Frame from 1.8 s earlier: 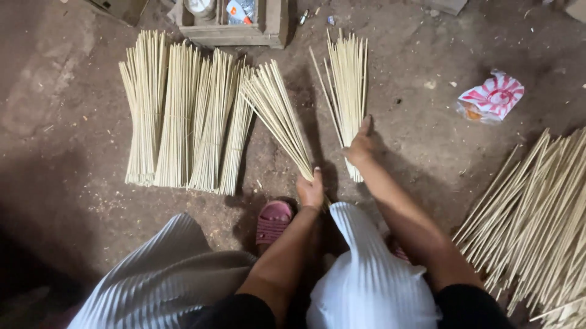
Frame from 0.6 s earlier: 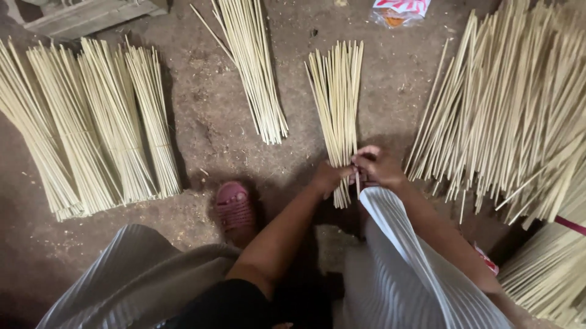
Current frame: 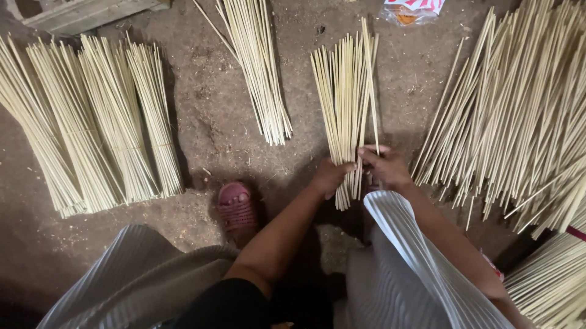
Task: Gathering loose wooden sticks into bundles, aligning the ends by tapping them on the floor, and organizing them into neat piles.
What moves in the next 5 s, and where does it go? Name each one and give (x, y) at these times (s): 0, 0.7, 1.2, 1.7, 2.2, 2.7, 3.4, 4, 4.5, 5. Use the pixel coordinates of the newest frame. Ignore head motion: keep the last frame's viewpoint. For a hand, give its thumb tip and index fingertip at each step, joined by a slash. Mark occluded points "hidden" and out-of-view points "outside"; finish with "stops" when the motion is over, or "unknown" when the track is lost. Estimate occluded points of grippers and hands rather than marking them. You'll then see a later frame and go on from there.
left hand: (354, 162)/(347, 169) (344, 169)/(337, 163) (343, 168)/(342, 164) (334, 167)/(331, 164) (335, 165)/(332, 159) (340, 164)/(335, 160) (337, 162)/(333, 159) (341, 161)/(335, 155) (335, 161)/(332, 158) (341, 164)/(337, 159)
right hand: (363, 154)/(367, 154) (361, 153)/(368, 152) (363, 155)/(369, 155) (362, 152)/(366, 151) (366, 150)/(374, 144) (360, 151)/(373, 144) (352, 152)/(362, 139) (354, 152)/(363, 144) (359, 152)/(365, 144) (357, 158)/(368, 149)

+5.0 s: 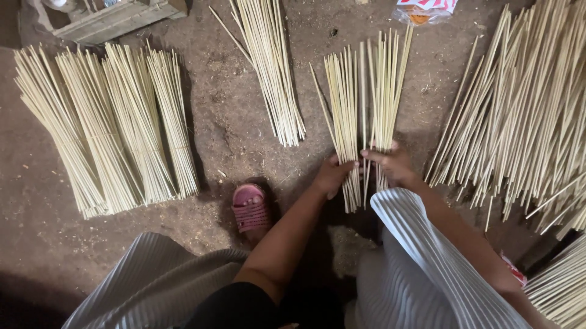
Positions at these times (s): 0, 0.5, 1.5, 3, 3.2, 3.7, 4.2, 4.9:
left hand: (354, 163)/(349, 159) (364, 161)/(358, 159) (351, 161)/(345, 156) (338, 154)/(329, 146) (338, 157)/(330, 150) (342, 156)/(335, 151) (343, 153)/(338, 150) (346, 159)/(343, 154)
right hand: (370, 158)/(381, 149) (375, 156)/(384, 145) (366, 156)/(375, 147) (348, 146)/(357, 139) (346, 145)/(354, 141) (353, 145)/(361, 139) (355, 146)/(363, 145) (346, 149)/(358, 137)

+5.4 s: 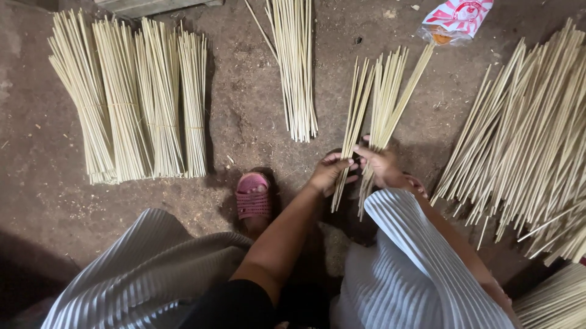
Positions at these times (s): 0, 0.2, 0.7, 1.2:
bunch of thin wooden sticks: (379, 123) (379, 123) (379, 126) (364, 97)
bunch of thin wooden sticks: (296, 63) (296, 63) (296, 63) (282, 53)
left hand: (353, 159)/(349, 155) (355, 159)/(351, 157) (353, 166)/(350, 163) (290, 117)/(294, 127)
right hand: (355, 150)/(365, 143) (353, 150)/(362, 149) (355, 147)/(363, 150) (342, 140)/(346, 136)

